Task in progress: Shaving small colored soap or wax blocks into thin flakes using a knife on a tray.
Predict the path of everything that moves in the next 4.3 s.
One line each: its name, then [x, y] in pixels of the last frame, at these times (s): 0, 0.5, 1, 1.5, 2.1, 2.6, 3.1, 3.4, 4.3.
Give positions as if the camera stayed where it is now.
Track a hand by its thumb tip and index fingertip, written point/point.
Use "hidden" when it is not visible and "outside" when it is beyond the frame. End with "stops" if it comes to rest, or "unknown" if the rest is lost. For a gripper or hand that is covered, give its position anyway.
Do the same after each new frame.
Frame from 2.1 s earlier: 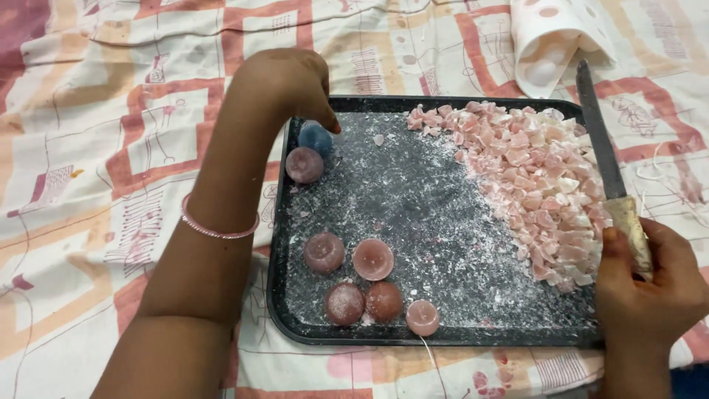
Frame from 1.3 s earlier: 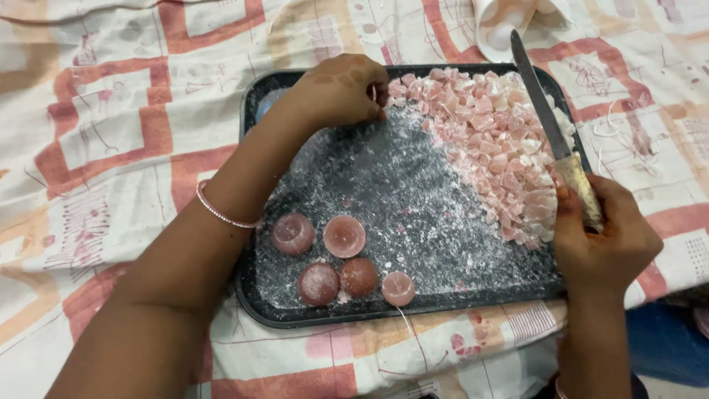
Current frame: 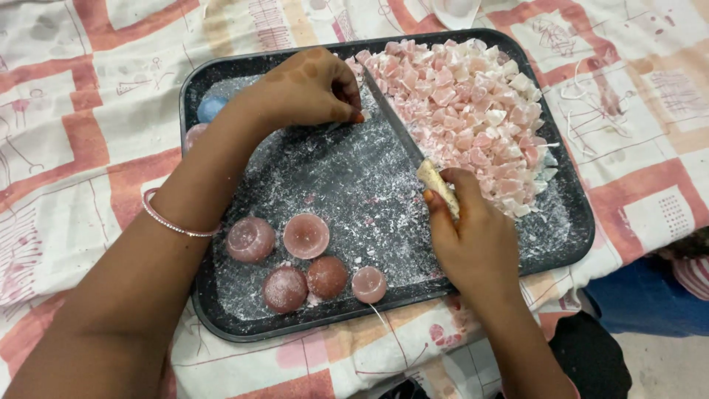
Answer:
knife with cream handle: [414, 153] [407, 158] [406, 156] [413, 169] [396, 161] [393, 164] [404, 176] [408, 175] [416, 176]
right hand: [434, 191]/[447, 175] [423, 195]/[433, 167] [423, 193]/[430, 166] [425, 208]/[433, 180] [407, 206]/[418, 174] [405, 213]/[424, 183] [415, 222]/[428, 182] [419, 217]/[432, 180] [432, 221]/[442, 185]

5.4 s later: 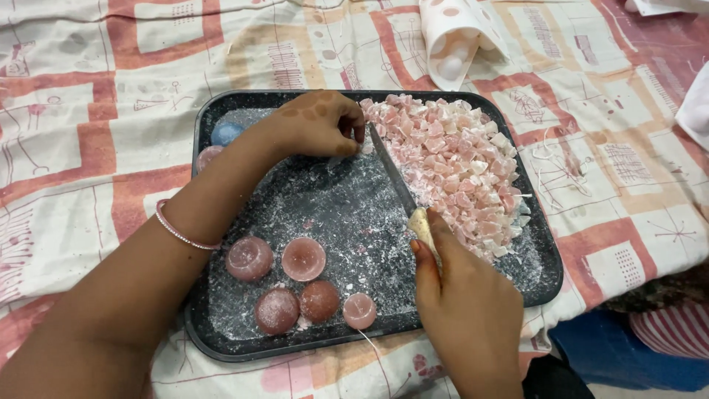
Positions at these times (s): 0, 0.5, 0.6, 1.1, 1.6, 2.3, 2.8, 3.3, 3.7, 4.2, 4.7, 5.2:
knife with cream handle: [408, 202] [402, 200] [400, 201] [388, 197] [382, 201] [380, 200] [390, 201] [376, 217] [435, 207] [356, 196] [389, 182] [438, 198]
left hand: [354, 150]/[354, 138] [357, 151]/[354, 139] [357, 152]/[354, 139] [354, 146]/[360, 141] [402, 80]/[367, 75] [445, 103]/[387, 88] [428, 78]/[381, 80] [343, 96]/[312, 99] [337, 93]/[315, 106] [303, 110]/[321, 97] [307, 108]/[321, 102] [343, 121]/[335, 89]
right hand: [420, 248]/[431, 208] [411, 239]/[422, 206] [411, 240]/[421, 208] [393, 238]/[406, 203] [384, 247]/[399, 210] [385, 253]/[399, 204] [391, 241]/[405, 207] [390, 254]/[396, 218] [448, 244]/[453, 222] [378, 242]/[384, 206] [404, 228]/[412, 197] [454, 242]/[463, 209]

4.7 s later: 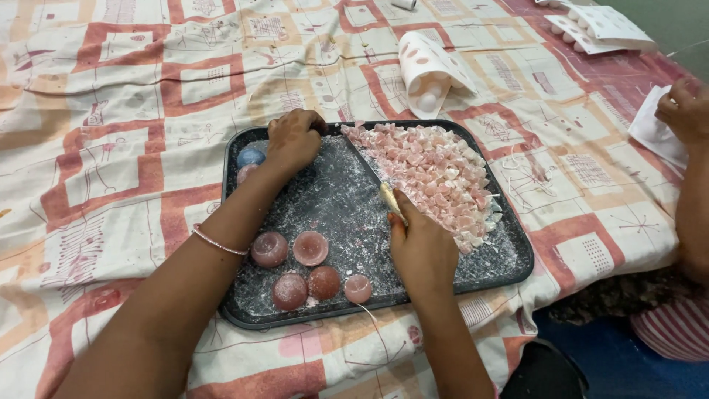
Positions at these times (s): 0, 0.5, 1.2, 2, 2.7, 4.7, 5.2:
knife with cream handle: [378, 181] [415, 186] [408, 168] [408, 169] [389, 172] [498, 207] [463, 218]
round blue wax block: [250, 158] [250, 158] [250, 158] [250, 158] [250, 158] [304, 166] [298, 169]
left hand: [312, 135]/[323, 131] [340, 144]/[333, 121] [366, 162]/[355, 122] [365, 167]/[346, 125] [331, 142]/[338, 123] [313, 158]/[292, 153] [351, 211]/[356, 190]
right hand: [393, 217]/[398, 192] [431, 218]/[436, 194] [425, 212]/[437, 182] [429, 210]/[436, 190] [409, 212]/[422, 196] [585, 211]/[589, 209] [544, 214]/[539, 222]

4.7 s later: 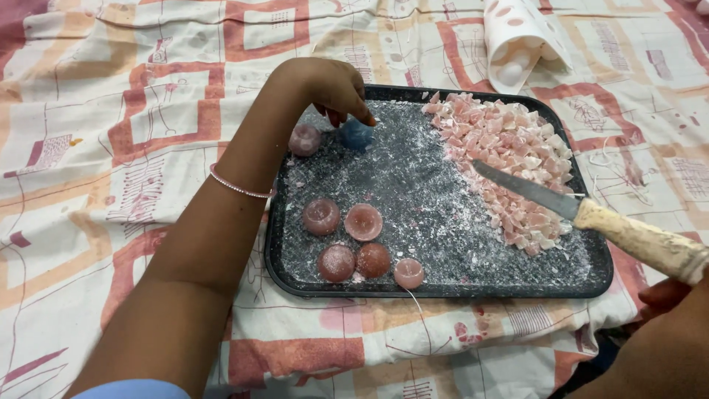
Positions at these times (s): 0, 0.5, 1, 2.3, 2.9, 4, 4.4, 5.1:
knife with cream handle: [582, 213] [537, 221] [531, 216] [536, 206] [538, 202] [558, 239] stops
small pink wax candle with wick: [409, 274] [409, 274] [393, 272] hidden [410, 176] [437, 202] [438, 209] [437, 207]
left hand: [367, 127]/[344, 118] [403, 192]/[410, 168] [396, 289]/[408, 283] [414, 252]/[411, 222] [399, 192]/[409, 161] [425, 221]/[440, 195] stops
right hand: [708, 238]/outside [655, 235]/[641, 242] [630, 240]/[627, 240] [622, 205]/[632, 214] [604, 200]/[625, 205] [701, 284]/[671, 267] [679, 267]/[652, 258] [704, 318]/[670, 295]

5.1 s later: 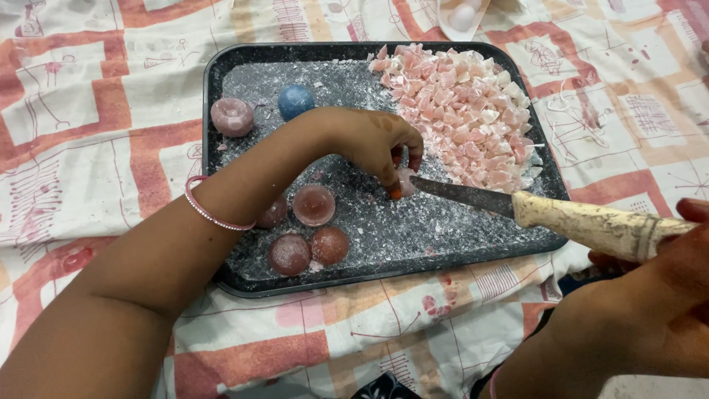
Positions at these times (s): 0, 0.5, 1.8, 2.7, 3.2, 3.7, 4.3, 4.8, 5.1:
knife with cream handle: [530, 208] [521, 144] [435, 80] [479, 117] [457, 223] [495, 243] [526, 245] [497, 270] [493, 291]
left hand: [394, 199]/[411, 166] [395, 200]/[410, 168] [396, 194]/[407, 167] [396, 198]/[405, 169] [395, 198]/[404, 173] [396, 200]/[407, 172] [400, 203]/[410, 174] [401, 194]/[409, 172] [404, 190]/[410, 163]
right hand: [685, 290]/[645, 262] outside/[640, 130] outside [605, 9]/[560, 103] [577, 290]/[535, 321] [653, 298]/[578, 320] [642, 271]/[616, 270] [561, 310]/[548, 294] [517, 331]/[509, 314]

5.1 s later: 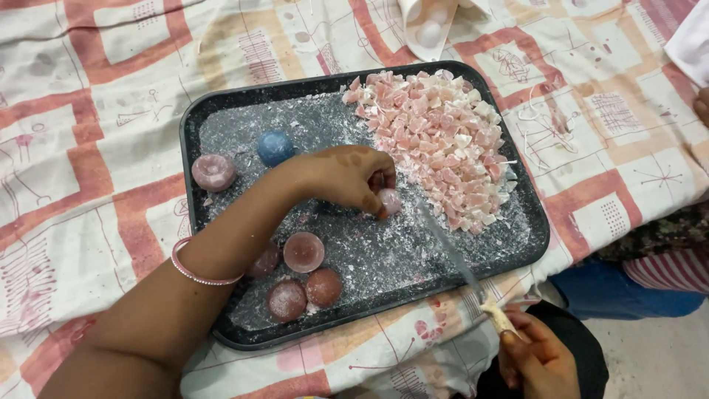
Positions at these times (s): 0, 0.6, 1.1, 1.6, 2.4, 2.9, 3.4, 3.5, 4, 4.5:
knife with cream handle: [481, 296] [485, 280] [432, 234] [422, 225] [407, 211] [402, 208] [401, 207] [402, 207] [397, 203] [397, 203]
small pink wax candle with wick: [388, 202] [388, 176] [387, 176] stops
left hand: [383, 220]/[386, 187] [385, 197]/[384, 160] [390, 195]/[381, 159] [382, 193]/[375, 132] [450, 70]/[385, 52] [448, 91]/[381, 58] [447, 88]/[382, 59] [449, 85]/[381, 62] [449, 83]/[379, 78] [449, 84]/[374, 54]
right hand: [505, 335]/[497, 317] [490, 322]/[515, 310] [444, 283]/[461, 260] [431, 270]/[448, 248] [412, 254]/[427, 253] [406, 250]/[422, 245] [402, 230]/[416, 239] [402, 228]/[416, 239] [397, 223]/[410, 238] [396, 220]/[412, 235]

